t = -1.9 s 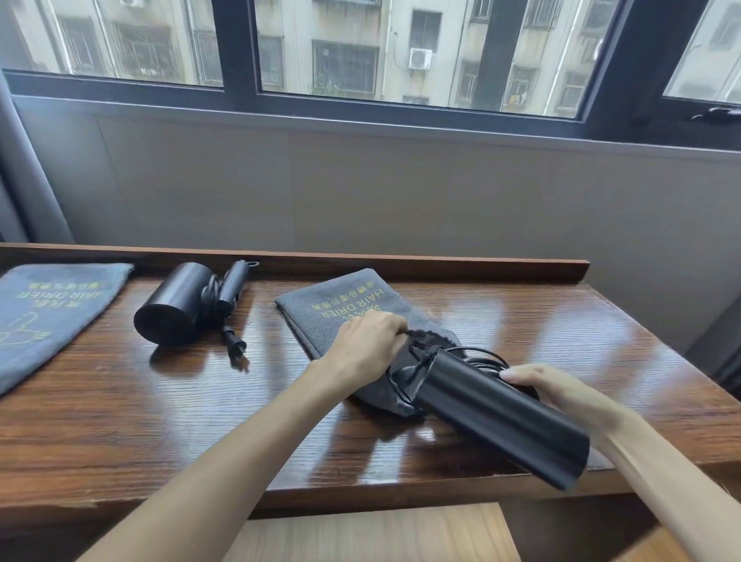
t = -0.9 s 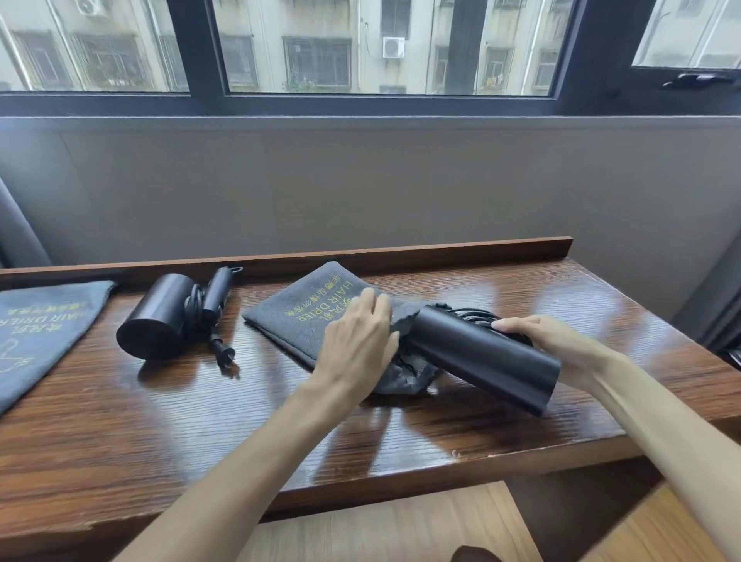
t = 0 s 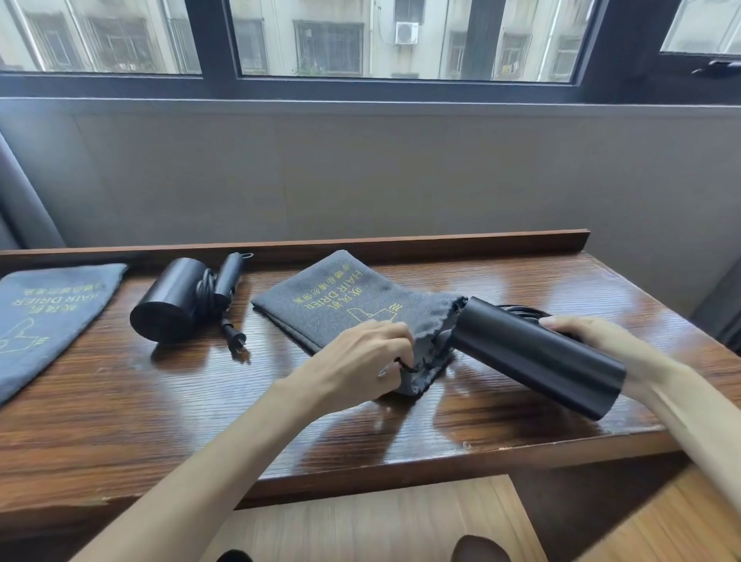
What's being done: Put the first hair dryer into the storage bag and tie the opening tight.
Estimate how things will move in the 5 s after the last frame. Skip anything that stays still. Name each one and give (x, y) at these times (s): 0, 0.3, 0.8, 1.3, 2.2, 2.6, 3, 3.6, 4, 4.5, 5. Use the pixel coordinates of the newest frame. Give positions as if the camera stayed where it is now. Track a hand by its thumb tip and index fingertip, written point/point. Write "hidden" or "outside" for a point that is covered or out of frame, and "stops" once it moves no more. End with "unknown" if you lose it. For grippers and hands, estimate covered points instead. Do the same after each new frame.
long black hair dryer: (536, 353) (510, 371) (499, 390) (473, 370) (431, 365) (428, 352) (420, 351) (410, 357) (400, 367) (384, 363) (370, 313)
gray drawstring storage bag: (353, 309) (348, 310) (339, 307) (338, 307) (316, 309) (331, 306) (325, 304) (333, 296) (369, 300) (375, 303) (369, 278)
left hand: (395, 364)/(404, 365) (396, 366)/(393, 386) (384, 356)/(376, 357) (371, 362)/(380, 334) (391, 324)/(405, 307) (439, 364)/(423, 316) (426, 375)/(404, 301) (406, 376)/(407, 314) (412, 379)/(399, 329) (376, 376)/(354, 330) (346, 317)/(332, 316)
right hand: (548, 334)/(523, 340) (521, 333)/(510, 356) (482, 346)/(491, 372) (473, 335)/(483, 353) (434, 322)/(427, 328) (426, 311)/(426, 322) (421, 332)/(422, 311) (434, 329)/(418, 321) (448, 352)/(441, 350) (431, 360)/(435, 349) (432, 298)/(430, 311)

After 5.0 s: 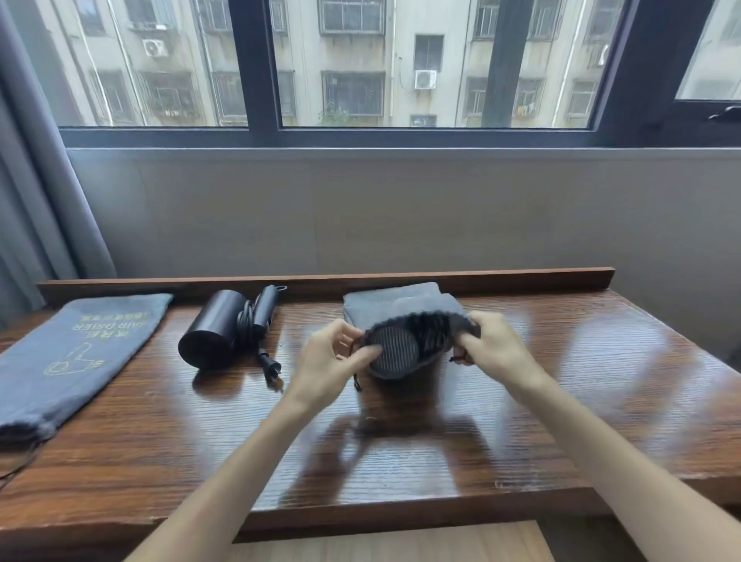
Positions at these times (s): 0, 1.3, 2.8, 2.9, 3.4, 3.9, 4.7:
gray drawstring storage bag: (399, 313) (398, 296) (376, 279) (378, 271) (388, 309) (402, 331) (394, 323)
left hand: (377, 350)/(364, 349) (331, 212)/(332, 216) (353, 283)/(360, 288) (356, 284)/(364, 286) (357, 323)/(362, 328) (363, 352)/(368, 361) (337, 345)/(341, 355)
right hand: (459, 334)/(458, 346) (449, 215)/(463, 216) (411, 285)/(398, 288) (407, 279)/(396, 285) (428, 313)/(411, 312) (446, 340)/(447, 354) (446, 355)/(451, 368)

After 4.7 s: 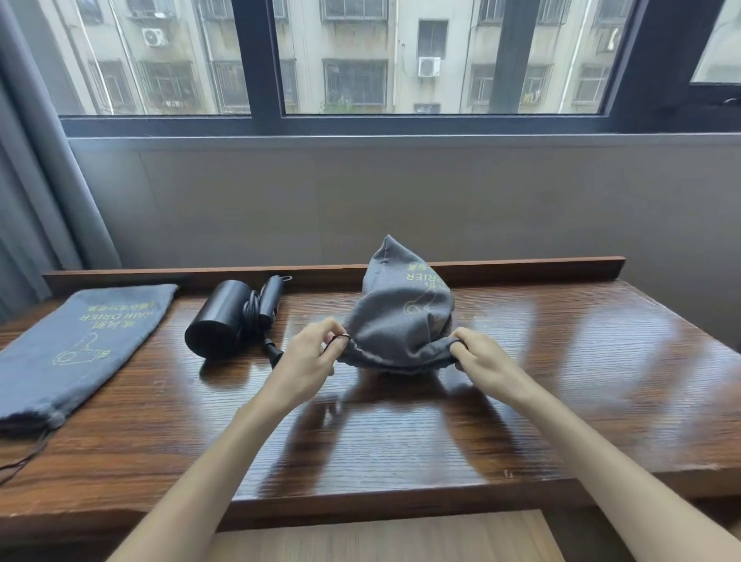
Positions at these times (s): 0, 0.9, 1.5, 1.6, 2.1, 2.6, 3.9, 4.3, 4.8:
gray drawstring storage bag: (402, 313) (411, 323) stops
left hand: (344, 335)/(348, 345) (274, 390)/(253, 412) (382, 405)/(373, 381) (401, 404)/(385, 394) (417, 393)/(426, 407) (442, 423)/(455, 422) (415, 407)/(437, 422) (417, 411)/(432, 427) (425, 418)/(445, 444)
right hand: (454, 345)/(459, 358) (569, 382)/(579, 402) (468, 403)/(471, 378) (451, 405)/(462, 398) (439, 425)/(455, 410) (458, 496)/(470, 475) (421, 413)/(418, 432) (417, 416)/(410, 427) (420, 419)/(423, 432)

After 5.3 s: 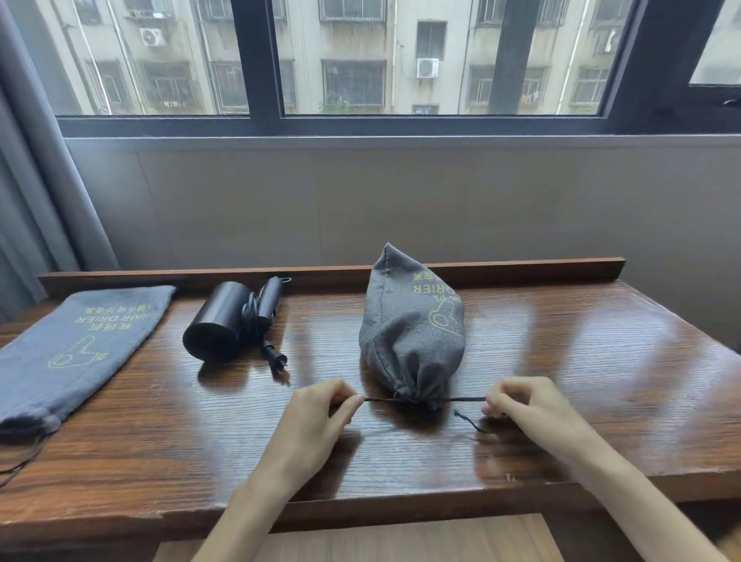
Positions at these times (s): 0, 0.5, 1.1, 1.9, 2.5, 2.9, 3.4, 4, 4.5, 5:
gray drawstring storage bag: (413, 327) (414, 324) (413, 319) (415, 327) (398, 324) (400, 326) (413, 325) (413, 323) (413, 323) (417, 327)
left hand: (367, 394)/(362, 411) (398, 372)/(392, 381) (431, 380)/(434, 361) (408, 386)/(408, 397) (413, 406)/(412, 414) (414, 405)/(409, 415) (409, 408)/(408, 412) (408, 418)/(394, 412) (398, 412)/(393, 425) (377, 425)/(365, 441)
right hand: (485, 394)/(493, 420) (437, 390)/(436, 376) (427, 353)/(425, 373) (475, 435)/(501, 458) (396, 348)/(401, 351) (415, 347)/(408, 318) (412, 420)/(402, 403) (413, 400)/(398, 405) (417, 400)/(404, 405) (455, 388)/(444, 391)

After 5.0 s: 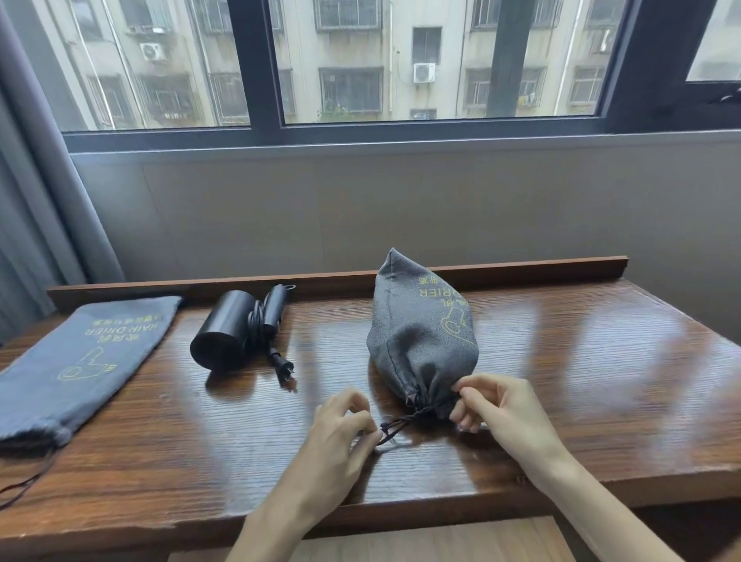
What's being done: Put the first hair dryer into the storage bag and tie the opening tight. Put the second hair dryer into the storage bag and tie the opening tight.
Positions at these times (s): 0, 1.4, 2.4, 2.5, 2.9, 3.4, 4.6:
gray drawstring storage bag: (423, 331) (460, 305) (500, 299) stops
blue-gray drawstring storage bag: (88, 363) (88, 363) (88, 363) (88, 363) (71, 368) (108, 361) (131, 364)
left hand: (385, 430)/(374, 446) (470, 319)/(454, 315) (255, 365)/(263, 346) (173, 371)/(184, 358) (81, 400)/(73, 407) (149, 408)/(145, 382) (157, 409)/(169, 398)
right hand: (462, 391)/(451, 395) (479, 317)/(484, 296) (546, 316)/(553, 305) (529, 325)/(537, 303) (281, 346)/(310, 320) (191, 320)/(269, 300) (221, 349)/(268, 298)

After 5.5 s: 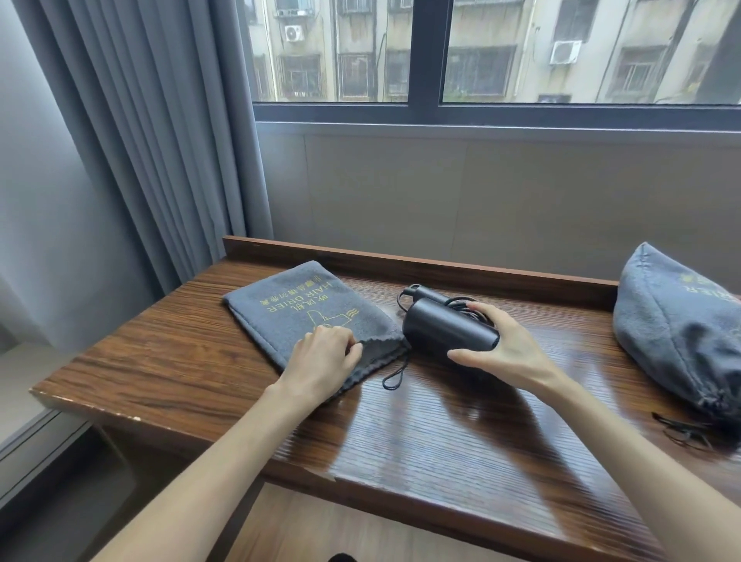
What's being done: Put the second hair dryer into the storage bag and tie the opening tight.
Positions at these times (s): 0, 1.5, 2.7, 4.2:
short black hair dryer: (448, 327) (425, 323) (398, 337) (395, 336)
blue-gray drawstring storage bag: (315, 321) (310, 309) (321, 304) (418, 292)
left hand: (358, 341)/(350, 350) (381, 281)/(385, 283) (415, 356)/(373, 305) (384, 344)/(370, 328)
right hand: (447, 355)/(457, 307) (427, 348)/(434, 302) (448, 326)/(440, 322) (451, 329)/(456, 347)

